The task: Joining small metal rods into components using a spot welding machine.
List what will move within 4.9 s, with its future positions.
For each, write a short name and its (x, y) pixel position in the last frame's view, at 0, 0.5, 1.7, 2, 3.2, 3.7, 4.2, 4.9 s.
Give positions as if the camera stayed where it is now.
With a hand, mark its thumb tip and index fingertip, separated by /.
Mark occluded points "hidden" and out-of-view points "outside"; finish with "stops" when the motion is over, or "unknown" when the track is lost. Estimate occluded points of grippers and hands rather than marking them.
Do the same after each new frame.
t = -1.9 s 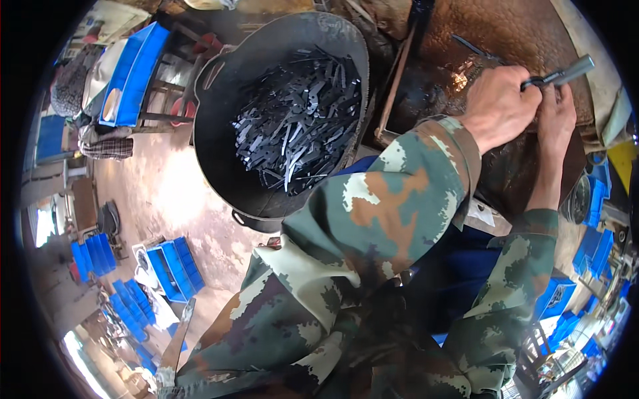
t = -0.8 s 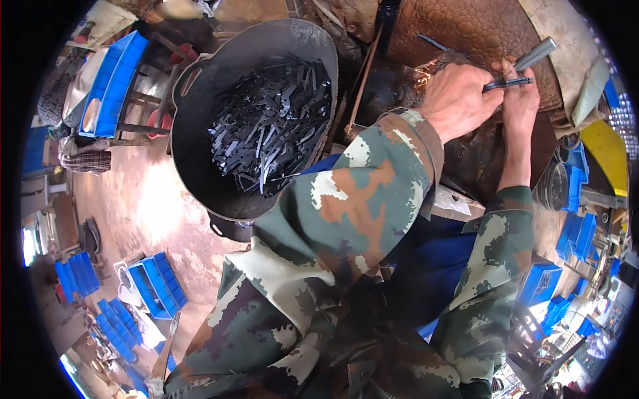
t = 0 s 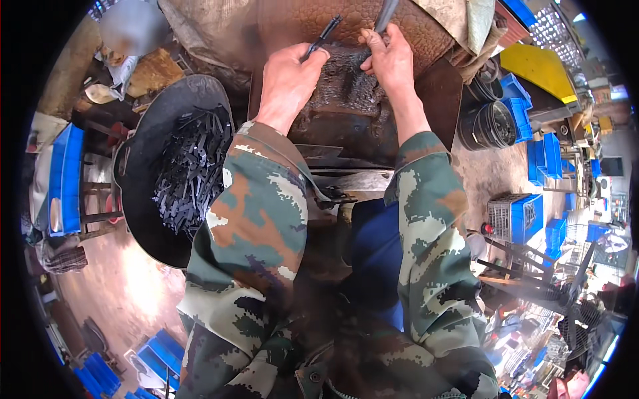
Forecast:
steel lever handle of the hinged fixture: (384, 18) (398, 64) (364, 201) (364, 201) hidden (355, 165) (377, 88) (397, 14)
dark metal plier half: (313, 46) (307, 43) (363, 79) (345, 71) hidden hidden hidden (313, 45)
dark metal plier half: (313, 46) (307, 43) (361, 78) (344, 70) hidden hidden hidden (361, 48)
left hand: (324, 53)/(319, 62) (316, 54)/(314, 62) (366, 91)/(369, 100) (349, 82)/(351, 88) unknown
right hand: (365, 33)/(372, 35) (369, 83)/(372, 77) (389, 90)/(382, 80) (402, 92)/(395, 84) (328, 161)/(311, 145) (332, 156)/(331, 138) (351, 39)/(357, 35) (382, 28)/(382, 25)

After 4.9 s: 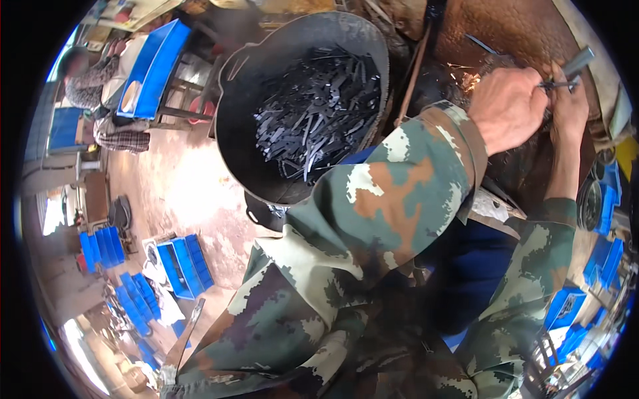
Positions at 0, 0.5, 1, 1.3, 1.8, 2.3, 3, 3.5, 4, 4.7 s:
dark metal plier half: hidden hidden hidden hidden hidden hidden hidden (562, 75) (571, 80) (583, 89)
dark metal plier half: (549, 85) (313, 63) (285, 65) (267, 67) hidden hidden (489, 40) (549, 71) (550, 76) (551, 83)
dark metal plier half: hidden hidden hidden hidden hidden hidden (489, 40) (549, 71) (550, 76) (551, 83)
left hand: (538, 90)/(530, 98) (321, 72)/(311, 73) (300, 92)/(298, 91) (274, 74)/(275, 68) (314, 136)/(313, 138) (298, 124)/(299, 123) (492, 51)/(496, 61) (548, 79)/(544, 86) (545, 85)/(539, 96) (553, 88)/(546, 99)
right hand: (555, 69)/(553, 65) (552, 62)/(552, 60) (554, 64)/(550, 60) (555, 64)/(551, 58) (555, 64)/(551, 58) (555, 64)/(551, 59) (550, 60)/(550, 57) (546, 61)/(548, 63) (559, 70)/(555, 70) (567, 77)/(564, 67)

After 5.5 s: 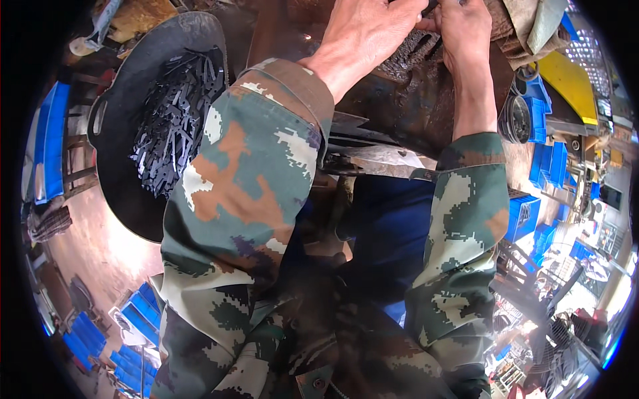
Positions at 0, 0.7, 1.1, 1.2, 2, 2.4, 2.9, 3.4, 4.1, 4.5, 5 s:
steel lever handle of the hinged fixture: hidden hidden hidden hidden (474, 10) (405, 175) (389, 190) stops
dark metal plier half: hidden hidden hidden hidden (460, 26) (449, 59) (433, 101) (445, 82) (442, 96) (452, 108) (456, 112)
dark metal plier half: outside outside outside outside outside outside outside (417, 38) (405, 62) (423, 66) (436, 91)
dark metal plier half: hidden hidden hidden hidden outside (359, 6) (351, 35) (394, 28) (357, 45) (360, 51) hidden
dark metal plier half: hidden hidden hidden hidden outside (363, 8) (354, 36) (401, 30) (360, 45) (350, 47) (343, 15)
left hand: outside/(405, 16) outside/(397, 14) outside/(397, 12) outside/(395, 14) outside (367, 18)/(352, 16) (348, 45)/(343, 36) (411, 46)/(406, 60) (348, 51)/(346, 60) (347, 55)/(354, 51) (330, 25)/(320, 23)
right hand: outside outside outside outside (428, 16)/(427, 10) (392, 148)/(385, 132) (415, 113)/(408, 105) (434, 52)/(426, 44) (442, 71)/(428, 68) (461, 74)/(442, 72) (433, 101)/(422, 106)

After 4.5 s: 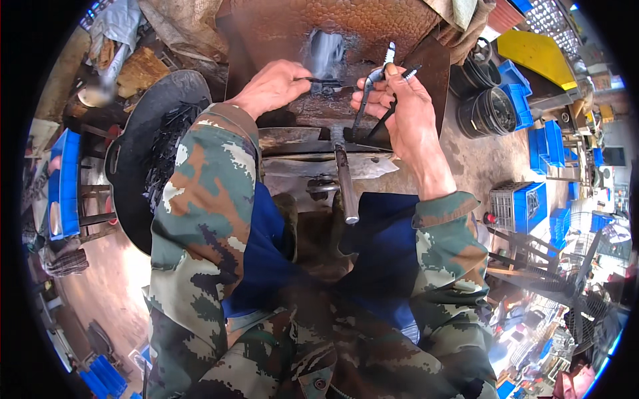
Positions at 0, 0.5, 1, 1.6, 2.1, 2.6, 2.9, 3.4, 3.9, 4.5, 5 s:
steel lever handle of the hinged fixture: (345, 186) (345, 186) (350, 182) (358, 4) outside (358, 1) outside outside outside outside (350, 1)
dark metal plier half: (395, 102) (398, 103) (395, 57) (389, 11) outside (387, 0) outside (389, 0) outside outside outside
dark metal plier half: (373, 78) (390, 97) (395, 57) (399, 12) outside (396, 1) outside (398, 1) (394, 1) stops
dark metal plier half: (318, 81) hidden hidden hidden (284, 33) stops
dark metal plier half: (306, 79) (296, 54) (293, 53) (314, 20) (326, 19) (147, 111) (145, 124) (143, 145) (142, 162) (138, 165) hidden
left hand: (303, 86)/(311, 81) (286, 64)/(280, 65) (286, 64)/(285, 67) (311, 31)/(308, 35) (320, 33)/(320, 37) (155, 116)/(151, 120) (156, 163)/(143, 161) (153, 167)/(143, 161) (147, 167)/(145, 173) (146, 168)/(144, 168) (163, 156)/(168, 153)
right hand: (392, 68)/(377, 74) (371, 100)/(367, 108) (357, 175)/(337, 157) (354, 12)/(363, 13) (361, 1)/(363, 1) (355, 0)/outside (360, 1)/outside (360, 1)/outside outside stops

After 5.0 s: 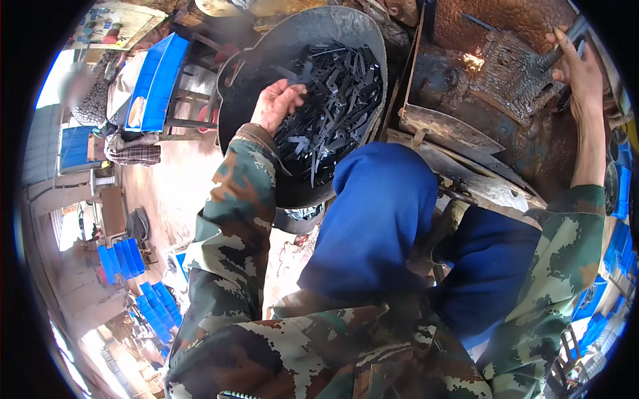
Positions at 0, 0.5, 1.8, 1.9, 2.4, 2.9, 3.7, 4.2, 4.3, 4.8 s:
steel lever handle of the hinged fixture: (566, 40) (567, 39) (570, 34) (570, 31) (568, 31) (574, 32) hidden hidden hidden (595, 76)
dark metal plier half: (580, 49) (580, 48) (572, 43) (573, 43) (576, 46) (582, 52) hidden hidden hidden (584, 76)
dark metal plier half: (580, 49) (580, 48) (572, 43) (573, 43) (576, 46) (582, 52) hidden hidden hidden (584, 76)
dark metal plier half: hidden hidden (460, 7) (526, 9) (534, 36) (548, 41) hidden hidden hidden (514, 16)
dark metal plier half: hidden hidden (460, 7) (526, 9) (534, 36) (548, 41) hidden hidden hidden (514, 16)
left hand: (298, 89)/(303, 88) (285, 86)/(270, 83) (454, 28)/(462, 38) (525, 31)/(519, 50) (531, 48)/(521, 54) (543, 56)/(538, 64) (526, 27)/(515, 28) (520, 33)/(517, 44) (521, 32)/(520, 44) (529, 38)/(516, 39)
right hand: (559, 32)/(557, 27) (559, 32)/(557, 27) (551, 28)/(552, 25) (553, 30)/(552, 27) (557, 36)/(555, 35) (565, 43)/(562, 37) (557, 32)/(558, 35) (547, 23)/(549, 25) (547, 23)/(548, 25) (568, 57)/(568, 60)

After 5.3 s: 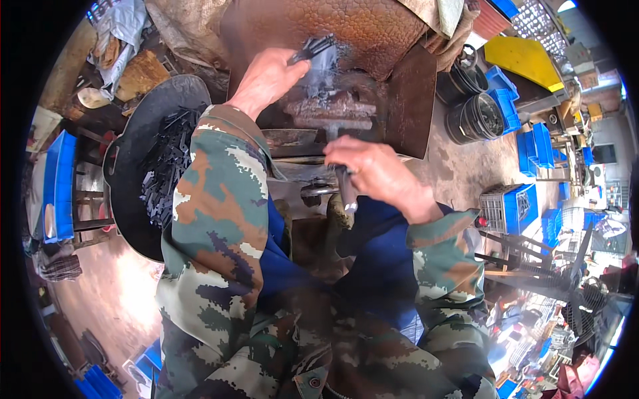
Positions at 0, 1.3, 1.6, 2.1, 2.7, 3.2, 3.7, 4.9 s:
steel lever handle of the hinged fixture: (345, 185) (341, 184) (341, 184) (341, 184) (341, 184) (346, 173) (356, 21) (351, 9)
dark metal plier half: hidden (370, 87) (380, 92) (385, 103) (377, 122) (379, 76) (378, 35) (375, 12)
dark metal plier half: hidden (370, 87) (380, 92) (385, 103) (377, 122) (379, 76) (378, 35) (375, 12)
dark metal plier half: hidden (346, 72) (357, 75) (367, 77) (378, 124) (372, 79) (365, 35) (363, 11)
dark metal plier half: (305, 53) (299, 59) (305, 85) (313, 87) hidden hidden hidden (283, 41)
dark metal plier half: (305, 53) (299, 58) (305, 81) (301, 85) (287, 58) (283, 50) (299, 25) (134, 136)
left hand: (306, 66)/(301, 67) (295, 69)/(301, 78) (300, 92)/(301, 97) (302, 94)/(301, 90) (286, 70)/(281, 76) (281, 65)/(277, 68) (302, 36)/(300, 46) (142, 150)/(134, 148)
right hand: (353, 169)/(333, 161) (353, 60)/(349, 62) (367, 61)/(359, 64) (390, 63)/(373, 67) (356, 128)/(355, 125) (349, 166)/(332, 147) (346, 34)/(353, 35) (346, 12)/(351, 13)

